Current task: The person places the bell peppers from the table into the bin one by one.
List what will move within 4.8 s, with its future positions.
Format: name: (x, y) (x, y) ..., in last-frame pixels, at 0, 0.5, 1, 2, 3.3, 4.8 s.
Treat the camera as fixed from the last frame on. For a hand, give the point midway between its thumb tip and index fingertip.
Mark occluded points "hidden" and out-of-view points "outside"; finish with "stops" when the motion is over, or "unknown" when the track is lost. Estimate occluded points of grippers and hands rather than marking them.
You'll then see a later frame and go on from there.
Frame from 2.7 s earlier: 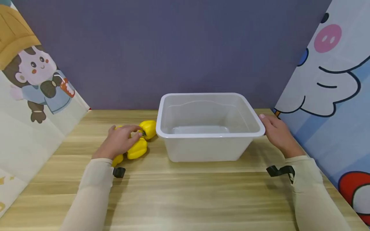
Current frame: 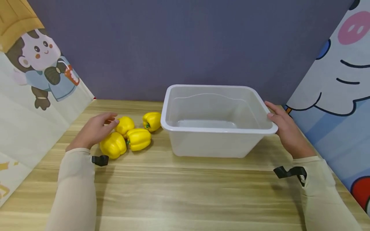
yellow bell pepper: (113, 145) (113, 145) (113, 145) (121, 146) (118, 146) (119, 137)
left hand: (118, 118) (117, 122) (114, 131) (116, 142) (113, 143) (112, 133)

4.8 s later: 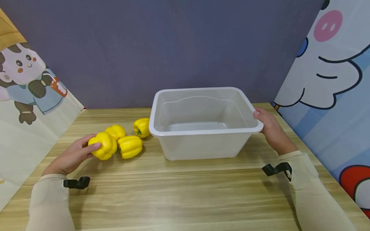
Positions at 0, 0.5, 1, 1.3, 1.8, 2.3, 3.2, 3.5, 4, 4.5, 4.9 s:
yellow bell pepper: (102, 146) (103, 144) (104, 142) (105, 139) (111, 133) (120, 129) (126, 128) (127, 127) (127, 127) (129, 127) (132, 128)
left hand: (102, 142) (101, 140) (101, 138) (103, 135) (109, 131) (118, 126) (123, 126) (124, 125) (125, 125) (126, 125) (131, 125)

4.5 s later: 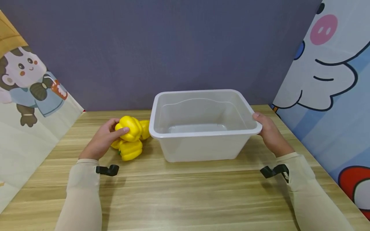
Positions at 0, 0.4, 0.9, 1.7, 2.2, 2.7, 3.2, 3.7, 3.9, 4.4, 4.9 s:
yellow bell pepper: (129, 129) (133, 129) (137, 129) (139, 127) (137, 123) (137, 117) (136, 114) (138, 107) (137, 105) (143, 105) (150, 106)
left hand: (127, 127) (131, 127) (135, 126) (137, 123) (135, 119) (135, 114) (132, 111) (133, 103) (133, 101) (138, 101) (146, 102)

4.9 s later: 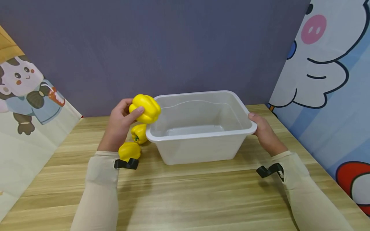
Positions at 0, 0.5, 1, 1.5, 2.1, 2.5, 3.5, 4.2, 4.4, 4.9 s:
yellow bell pepper: (145, 109) (147, 108) (149, 108) (153, 108) (156, 108) (157, 108) (164, 107) (165, 104) (167, 103) (170, 99)
left hand: (141, 105) (143, 104) (146, 104) (150, 104) (154, 103) (156, 103) (164, 103) (166, 99) (168, 98) (172, 94)

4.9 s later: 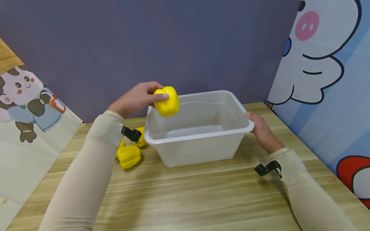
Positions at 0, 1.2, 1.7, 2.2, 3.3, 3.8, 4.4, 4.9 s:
yellow bell pepper: (166, 101) (184, 101) (190, 102) (195, 103) (202, 106) (204, 108) (205, 126) hidden
left hand: (168, 96) (187, 95) (194, 96) (199, 97) (207, 101) (209, 102) (208, 97) (204, 100)

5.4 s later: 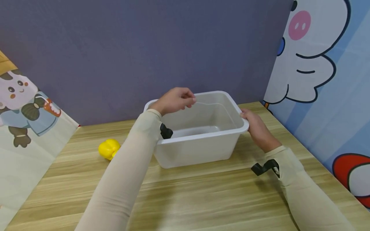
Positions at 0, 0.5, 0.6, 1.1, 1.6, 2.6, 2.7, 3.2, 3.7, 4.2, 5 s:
left hand: (197, 100) (195, 101) (194, 102) (193, 100) (189, 98) (183, 89) (183, 88) (189, 84) (183, 78) (175, 77) (165, 83)

